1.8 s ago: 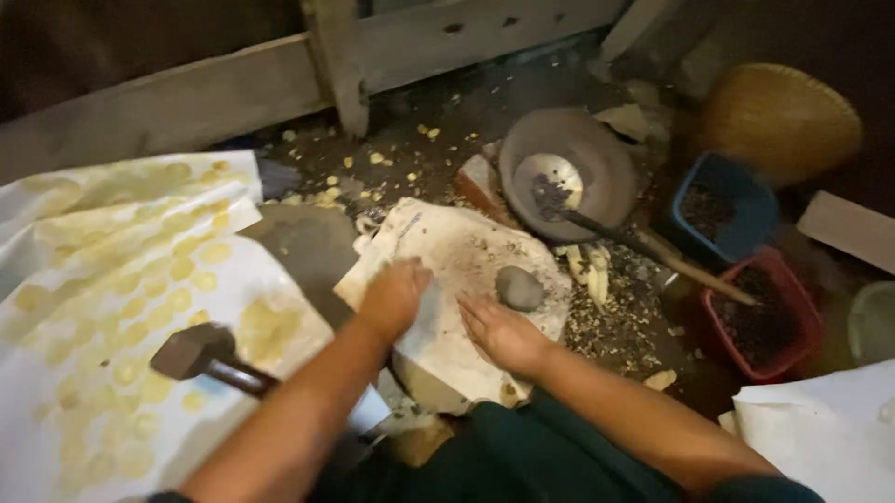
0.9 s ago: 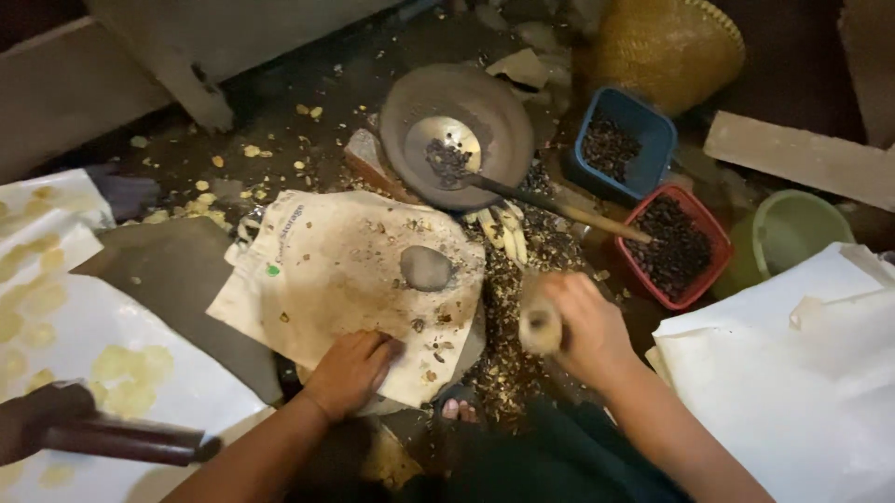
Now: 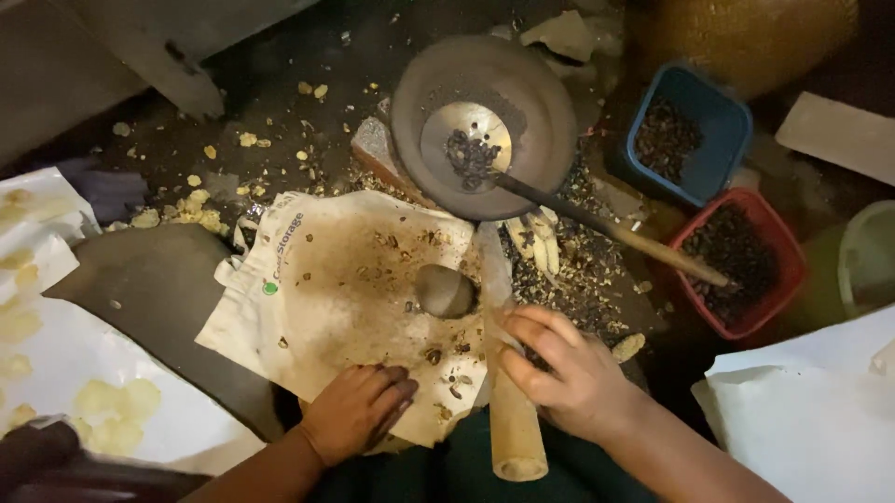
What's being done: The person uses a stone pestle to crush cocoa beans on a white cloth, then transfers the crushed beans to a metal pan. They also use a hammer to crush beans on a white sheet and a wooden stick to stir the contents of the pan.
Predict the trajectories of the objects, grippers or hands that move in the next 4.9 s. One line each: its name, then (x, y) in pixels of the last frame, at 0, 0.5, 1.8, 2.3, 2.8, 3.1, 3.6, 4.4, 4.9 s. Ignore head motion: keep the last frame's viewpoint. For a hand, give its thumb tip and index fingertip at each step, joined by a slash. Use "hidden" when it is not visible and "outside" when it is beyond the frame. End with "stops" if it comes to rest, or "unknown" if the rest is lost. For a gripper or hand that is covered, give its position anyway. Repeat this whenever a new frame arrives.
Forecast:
bamboo tube: (508, 366) (504, 363) (500, 355) (565, 307) (584, 259) (581, 260) (533, 389) stops
batch of dark roasted beans: (470, 156) (470, 156) (470, 156) (470, 156) (470, 156) (470, 156) (470, 156) (476, 150) (485, 146)
left hand: (410, 405)/(417, 387) (409, 402)/(417, 385) (407, 403)/(416, 386) (402, 407)/(416, 384) (405, 417)/(411, 388) (400, 408)/(411, 387) (404, 372)/(397, 344) (383, 372)/(367, 328) (384, 370)/(369, 325)
right hand: (509, 368)/(504, 349) (512, 359)/(501, 345) (511, 356)/(501, 337) (583, 293)/(568, 293) (560, 278)/(583, 247) (561, 284)/(582, 251) (569, 349)/(588, 334) (607, 276)/(587, 249) (618, 273)/(604, 241)

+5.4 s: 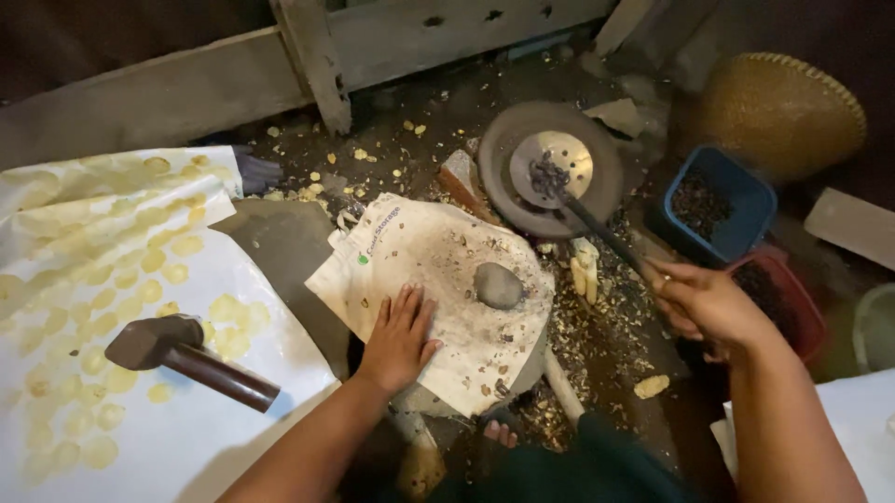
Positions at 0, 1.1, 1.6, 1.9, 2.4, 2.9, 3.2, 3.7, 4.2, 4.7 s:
perforated metal ladle with wooden handle: (601, 231) (844, 374) (788, 371) (786, 382) (762, 385) (771, 382) (777, 383) (740, 308) (619, 205) (601, 222)
batch of dark roasted beans: (548, 176) (438, 305) stops
batch of dark roasted beans: hidden hidden hidden hidden (752, 309) (767, 314) (781, 315) (718, 209) (527, 173) (534, 168)
right hand: (658, 283)/(643, 260) (818, 454)/(827, 429) (734, 430)/(777, 405) (754, 420)/(769, 406) (760, 422)/(750, 413) (756, 421)/(756, 411) (768, 424)/(761, 414) (744, 375)/(745, 370) (625, 278)/(633, 248) (609, 292)/(615, 257)

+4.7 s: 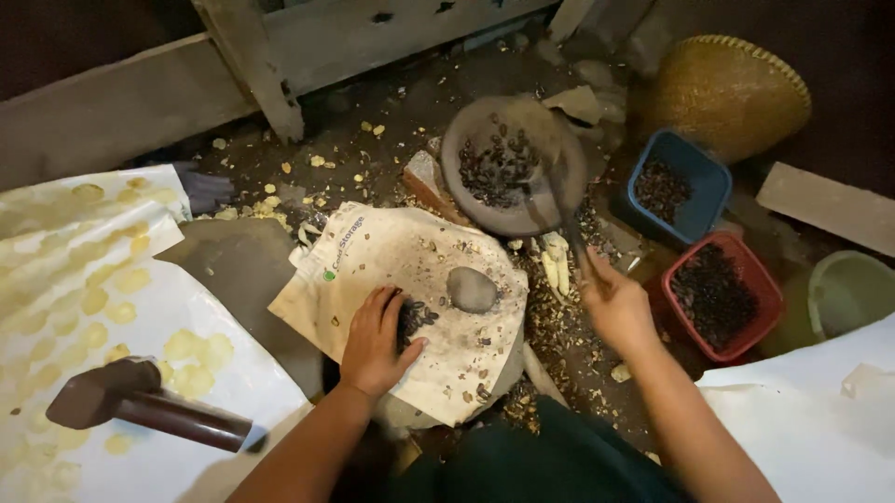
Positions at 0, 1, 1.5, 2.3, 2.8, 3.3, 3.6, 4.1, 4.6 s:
perforated metal ladle with wooden handle: (568, 221) (532, 212) stops
round grey stone pestle: (471, 289) (484, 291) (453, 325) (441, 315) (460, 319) (441, 298) (440, 314) (426, 314) (441, 303)
batch of dark roasted beans: (414, 317) (421, 313) (413, 316) hidden hidden (399, 306) (397, 307) (395, 309) hidden
batch of dark roasted beans: (498, 168) (480, 184) stops
left hand: (425, 339)/(405, 293) (437, 325)/(431, 312) (421, 319)/(420, 307) (416, 317)/(417, 308) (429, 312)/(426, 304) (408, 315)/(408, 297) (409, 309)/(405, 303) (404, 312)/(403, 297) (416, 307)/(409, 298)
right hand: (580, 290)/(584, 254) (474, 296)/(475, 272) (452, 345)/(453, 312) (442, 338)/(439, 305) (460, 346)/(458, 311) (437, 322)/(442, 293) (434, 333)/(438, 301) (433, 332)/(422, 302) (439, 327)/(438, 295)

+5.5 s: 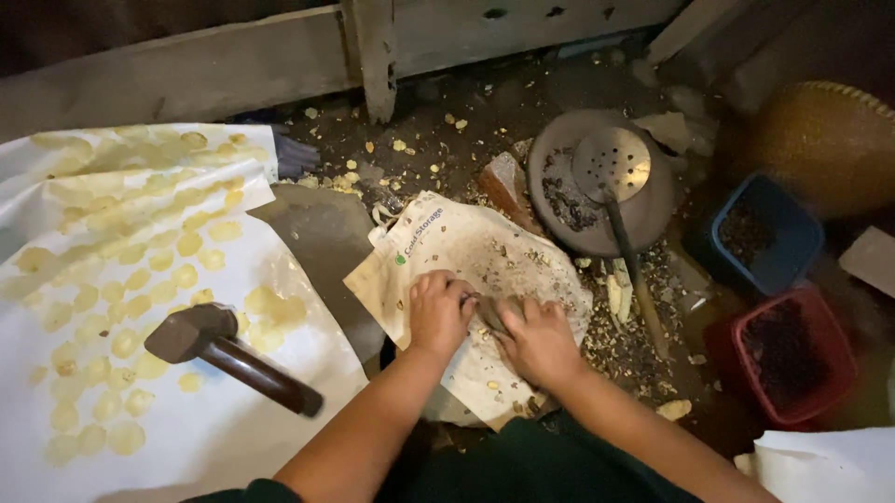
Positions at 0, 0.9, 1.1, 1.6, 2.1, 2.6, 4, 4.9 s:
round grey stone pestle: (498, 313) (493, 301) (506, 307) (499, 278) (490, 282) (470, 289) (522, 286) (509, 278)
left hand: (472, 306)/(467, 295) (465, 302)/(464, 292) (475, 303)/(473, 296) (457, 304)/(461, 287) (467, 295)/(462, 287) (423, 289)/(437, 276) (469, 303)/(470, 297) (461, 316)/(438, 275)
right hand: (499, 336)/(501, 305) (497, 328)/(501, 302) (508, 330)/(510, 298) (498, 297)/(501, 268) (497, 308)/(498, 279) (480, 312)/(480, 282) (516, 308)/(529, 285) (502, 296)/(509, 269)

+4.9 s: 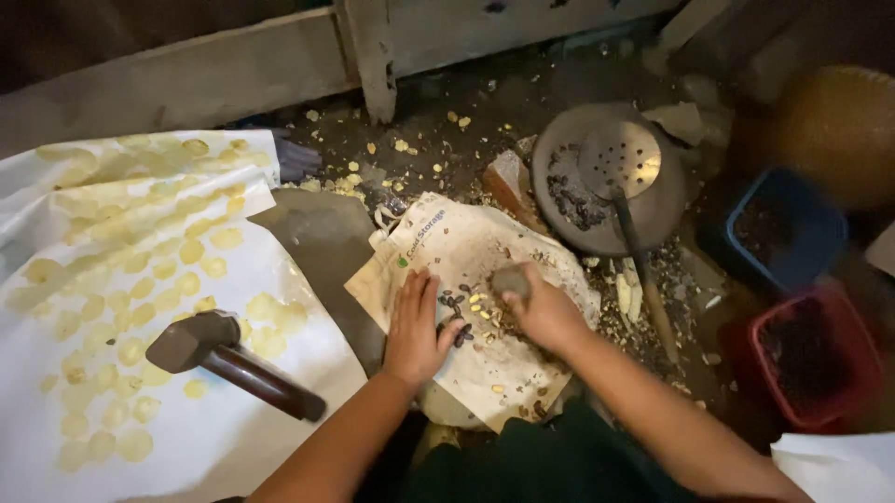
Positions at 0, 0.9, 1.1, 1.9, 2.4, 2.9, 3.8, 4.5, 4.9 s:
round grey stone pestle: (510, 282) (530, 299) (525, 284) (505, 292) (558, 308) stops
handful of yellow shelled kernels: (480, 305) (480, 305) (480, 305) (480, 305) (480, 305) (480, 305) hidden (437, 317) (446, 353)
left hand: (463, 321)/(438, 280) (489, 292)/(485, 282) (470, 304)/(457, 279) (472, 337)/(450, 292) (501, 405)/(508, 394) (475, 376)/(488, 369) (467, 303)/(473, 295) (434, 300)/(448, 301) (444, 326)/(461, 331)
right hand: (504, 301)/(512, 273) (528, 316)/(542, 288) (521, 300)/(532, 270) (515, 318)/(521, 287) (511, 329)/(503, 331) (513, 338)/(508, 333) (501, 319)/(496, 304) (495, 349)/(495, 336) (487, 344)/(485, 334)

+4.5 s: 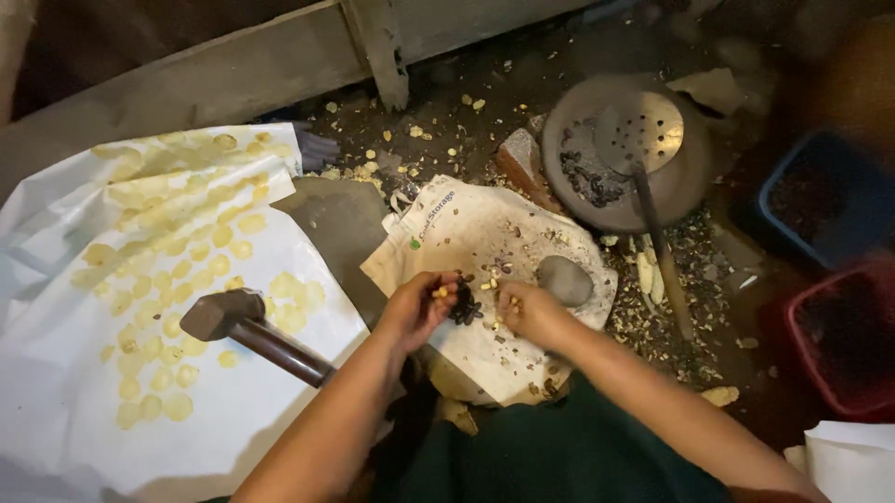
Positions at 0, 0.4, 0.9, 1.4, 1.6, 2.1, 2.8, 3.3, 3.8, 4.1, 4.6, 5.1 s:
round grey stone pestle: (564, 279) (564, 279) (564, 279) (564, 279) (564, 279) (553, 276) (537, 277) (551, 286) stops
square-headed hammer: (249, 333) (249, 333) (249, 333) (249, 333) (249, 333) (249, 333) (249, 333) (238, 321) (348, 304) (331, 235) (286, 240) (279, 196)
handful of yellow shelled kernels: (445, 291) (454, 326) (441, 312) (452, 316) (441, 327) (453, 334) (427, 306) (312, 308) (228, 309) (188, 310) stops
left hand: (443, 275)/(457, 276) (453, 300)/(471, 306) (439, 278)/(452, 286) (445, 290)/(456, 293) (436, 301)/(449, 305) (457, 298)/(468, 309) (433, 273)/(446, 285) (193, 280)/(198, 275) (223, 288)/(228, 279) (301, 263)/(281, 234) (196, 279)/(193, 271) (275, 249)/(263, 225)
right hand: (503, 322)/(503, 311) (492, 316)/(491, 307) (494, 325)/(490, 318) (494, 329)/(497, 324) (513, 313)/(511, 309) (532, 277)/(532, 262) (485, 292)/(483, 267) (244, 343)/(266, 322) (338, 312)/(364, 294) (307, 261)/(325, 278) (273, 269)/(310, 258) (269, 223)/(287, 222)

